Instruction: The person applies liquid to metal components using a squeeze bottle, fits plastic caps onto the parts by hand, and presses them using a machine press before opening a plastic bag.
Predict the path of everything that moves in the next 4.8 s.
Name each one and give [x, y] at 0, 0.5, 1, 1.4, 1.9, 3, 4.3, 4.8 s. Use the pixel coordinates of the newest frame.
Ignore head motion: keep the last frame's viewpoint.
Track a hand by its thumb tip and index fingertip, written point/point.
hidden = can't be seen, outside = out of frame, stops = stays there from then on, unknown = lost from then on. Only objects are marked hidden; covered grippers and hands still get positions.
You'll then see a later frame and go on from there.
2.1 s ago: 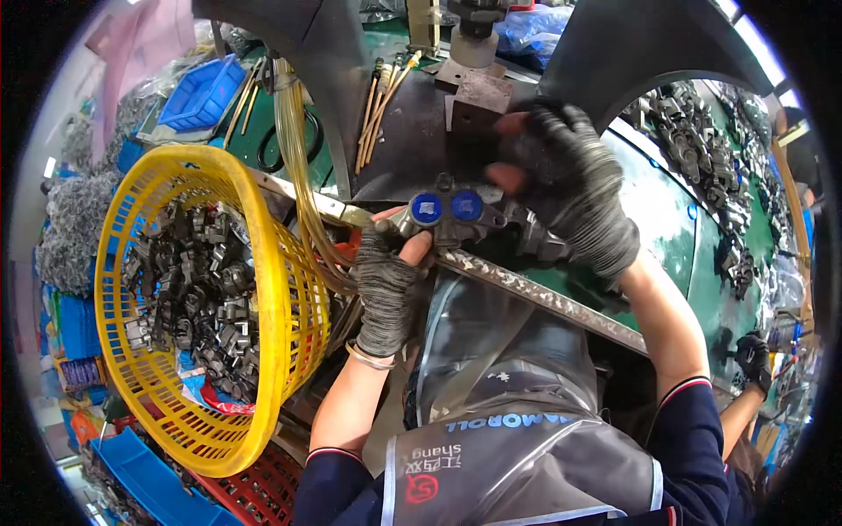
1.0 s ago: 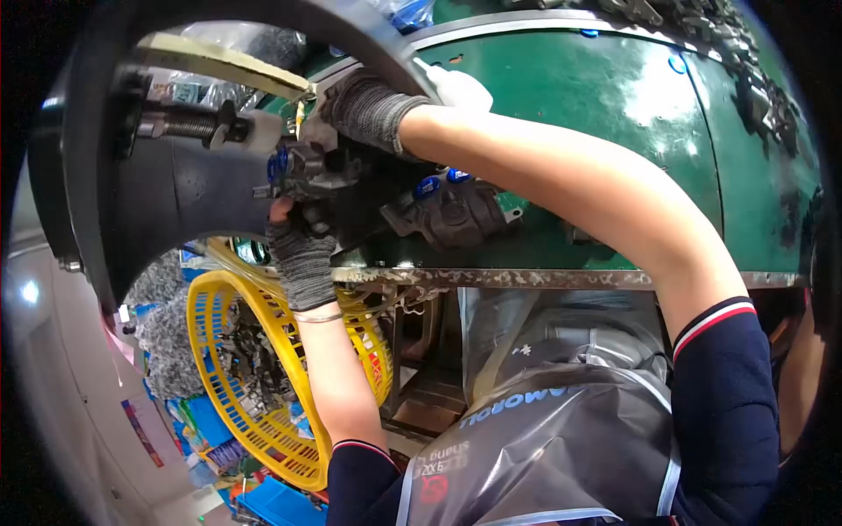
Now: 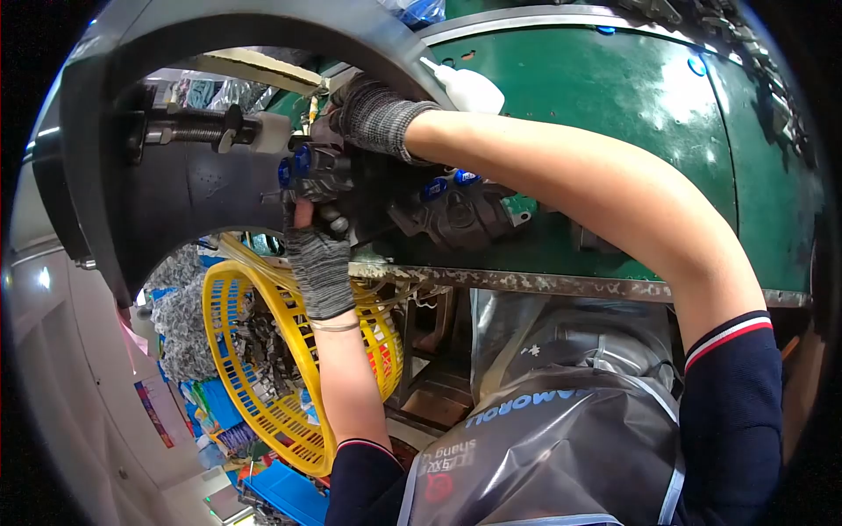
metal caliper with two blue caps: [320, 172] [332, 164] [342, 138] [343, 136] [328, 140] [327, 141] [287, 264] hidden
left hand: [299, 192]/[306, 180] [305, 188]/[311, 175] [308, 161]/[306, 156] [310, 158]/[309, 153] [302, 157]/[301, 163] [305, 159]/[301, 162] [285, 268]/[289, 232] [368, 249]/[346, 218]
right hand: [324, 127]/[330, 125] [318, 126]/[332, 115] [334, 86]/[351, 90] [337, 80]/[346, 94] [314, 97]/[320, 96] [315, 79]/[320, 103] [305, 287]/[298, 204] unknown

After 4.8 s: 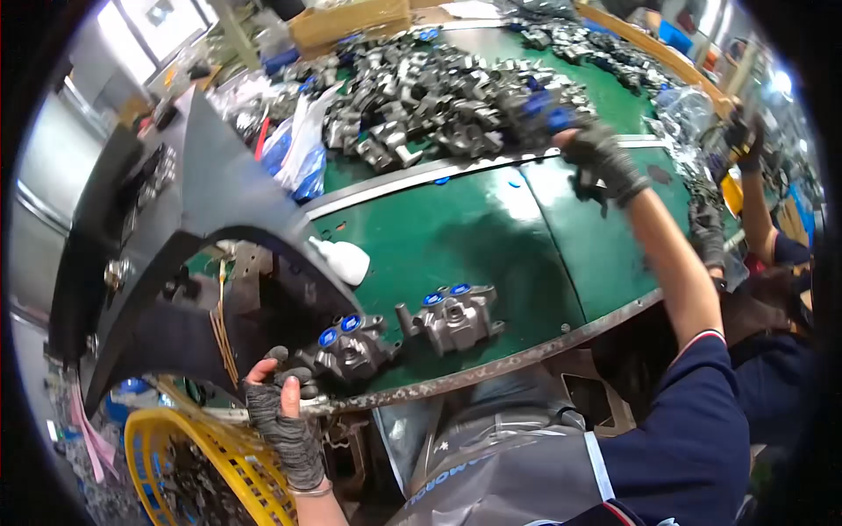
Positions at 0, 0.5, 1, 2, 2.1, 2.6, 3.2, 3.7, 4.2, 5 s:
metal caliper with two blue caps: [542, 118] [631, 161] hidden hidden hidden hidden hidden hidden hidden hidden
metal caliper with two blue caps: [350, 351] [341, 352] [242, 350] [237, 321] [238, 323] [237, 312] [241, 305] [237, 305] [226, 310] [235, 324]
left hand: [293, 378]/[273, 359] [343, 362]/[320, 350] [251, 356]/[231, 339] [231, 333]/[215, 313] [216, 337]/[205, 314] [231, 330]/[212, 316] [233, 312]/[213, 301] [231, 312]/[210, 301] [220, 314]/[203, 308] [239, 335]/[215, 333]
right hand: [557, 139]/[552, 133] [630, 137]/[644, 123] [276, 322]/[272, 294] [249, 278]/[257, 277] [246, 277]/[252, 278] [253, 281]/[245, 278] [248, 254]/[260, 266] [250, 249]/[252, 262] [246, 270]/[248, 271] [247, 258]/[251, 274]

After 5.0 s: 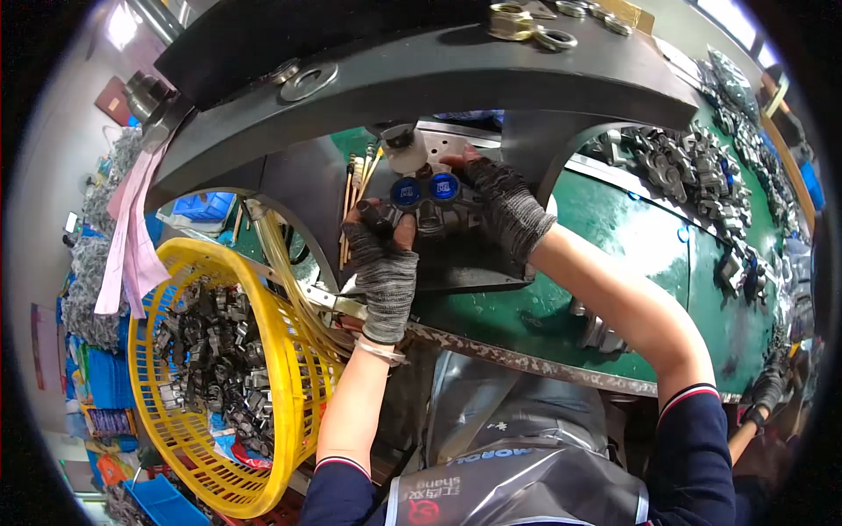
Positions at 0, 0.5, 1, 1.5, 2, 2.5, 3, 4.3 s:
metal caliper with two blue caps: [428, 205] [475, 270] [753, 213] hidden hidden hidden hidden hidden
metal caliper with two blue caps: [600, 330] [600, 330] [600, 330] [618, 320] [424, 232] [417, 206] [433, 186] [401, 182]
left hand: [409, 218]/[377, 201] [443, 278]/[410, 241] [552, 340]/[542, 306] [598, 321]/[580, 298] [392, 246]/[370, 215] [392, 216]/[369, 192] [399, 187]/[389, 164] [377, 186]/[361, 166]
right hand: [463, 148]/[443, 165] [499, 303]/[488, 237] [749, 211]/[754, 210] [749, 218]/[765, 201] [502, 231]/[489, 200] [446, 161]/[432, 165] [456, 150]/[449, 157] [422, 156]/[425, 144]

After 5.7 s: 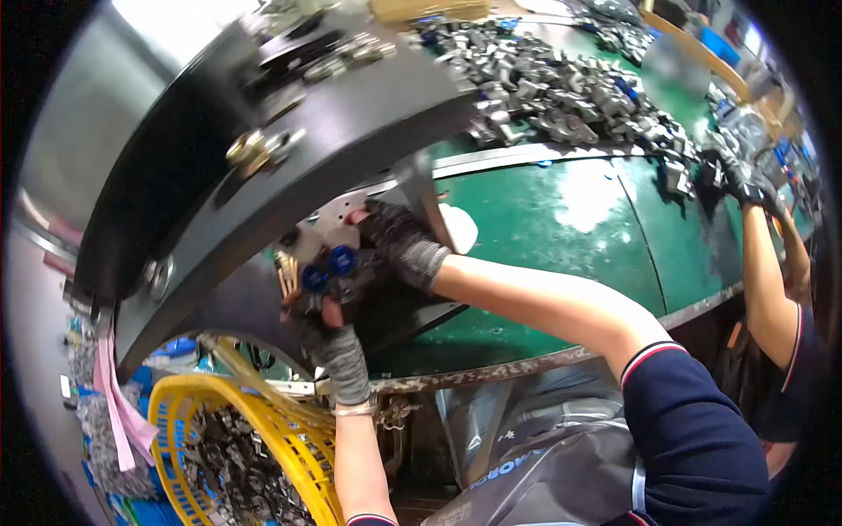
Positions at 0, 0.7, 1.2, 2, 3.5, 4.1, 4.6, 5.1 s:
metal caliper with two blue caps: [338, 276] [532, 287] [676, 174] hidden hidden hidden hidden hidden
blue plastic cap: [543, 163] [543, 163] [543, 163] hidden hidden [541, 164] [558, 185] [576, 209]
left hand: [309, 310]/[292, 297] [514, 312]/[468, 283] [560, 189]/[540, 161] [567, 264]/[565, 241] unknown
right hand: [349, 227]/[349, 224] [566, 326]/[539, 278] [678, 124]/[688, 110] [559, 176]/[550, 161] [540, 169]/[546, 163] [542, 162]/[545, 149] [562, 184]/[556, 169] [586, 208]/[585, 172]

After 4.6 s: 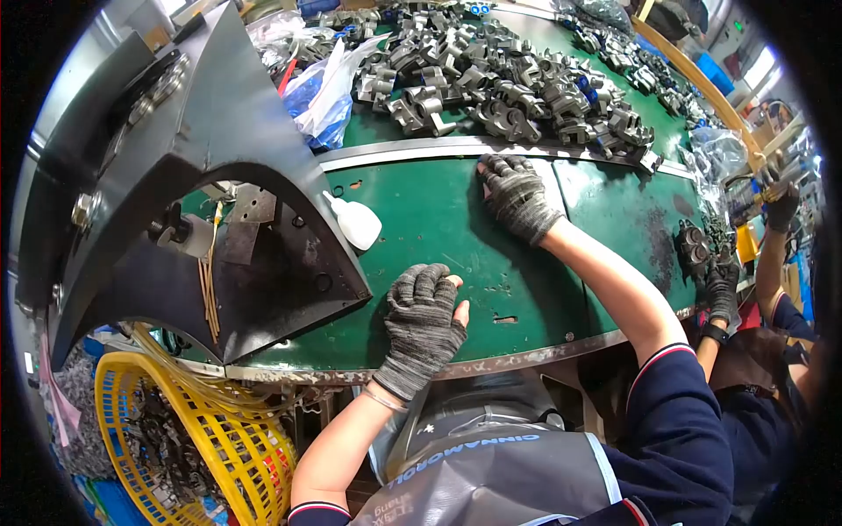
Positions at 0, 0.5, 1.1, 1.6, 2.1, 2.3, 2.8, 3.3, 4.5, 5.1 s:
blue plastic cap: [481, 186] [493, 214] stops
clear plastic bag of blue caps: [329, 99] [329, 99] [329, 99] [376, 40] [535, 103] [519, 124] [480, 169] [465, 175] stops
left hand: [460, 303]/[455, 282] [460, 304]/[457, 283] [422, 343]/[420, 327] [418, 342]/[418, 328] [472, 301]/[466, 286] [491, 218]/[485, 210] [470, 122]/[442, 125] [439, 129]/[427, 144] [446, 162]/[442, 169] [453, 142]/[437, 150]
right hand: [488, 182]/[484, 166] [509, 212]/[515, 173] [358, 77]/[334, 58] outside [549, 36]/[539, 35] [557, 84]/[544, 96] [470, 144]/[471, 147] [442, 162]/[446, 160] [446, 178]/[458, 167] [460, 161]/[478, 161]

